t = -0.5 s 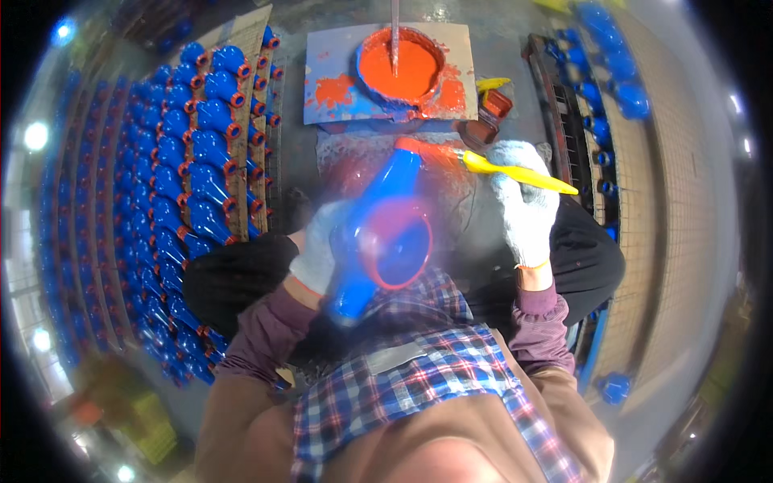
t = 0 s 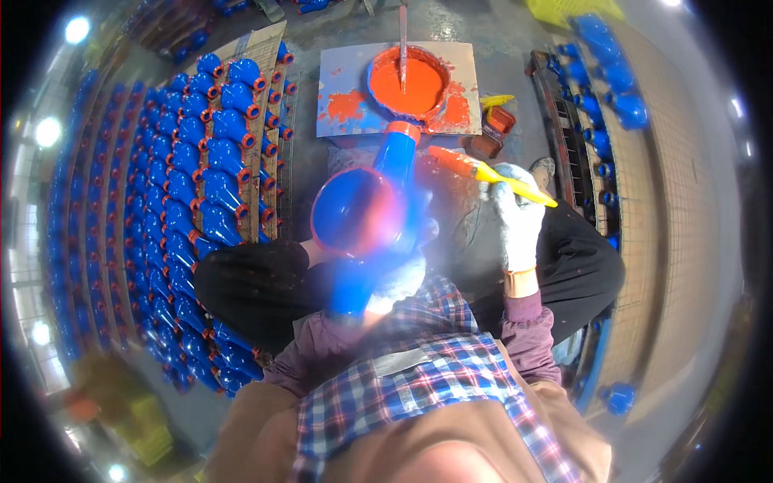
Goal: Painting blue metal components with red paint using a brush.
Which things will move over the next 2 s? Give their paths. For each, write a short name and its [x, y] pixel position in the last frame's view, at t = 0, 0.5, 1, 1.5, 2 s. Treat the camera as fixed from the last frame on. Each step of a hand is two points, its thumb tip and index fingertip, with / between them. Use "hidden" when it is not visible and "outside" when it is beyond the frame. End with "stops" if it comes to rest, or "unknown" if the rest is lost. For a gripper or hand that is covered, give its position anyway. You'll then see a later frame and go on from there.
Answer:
blue metal valve body: [368, 223] [371, 199] [421, 224] [405, 228] [393, 255]
yellow-handled paintbrush: [489, 175] [551, 164] [465, 132] [484, 170] [502, 200]
left hand: [370, 209]/[410, 203] [350, 166]/[386, 164] [412, 251]/[416, 198] [409, 254]/[411, 201] [382, 220]/[401, 220]
right hand: [499, 184]/[502, 168] [574, 161]/[562, 150] [459, 121]/[469, 126] [475, 173]/[481, 162] [497, 208]/[497, 192]

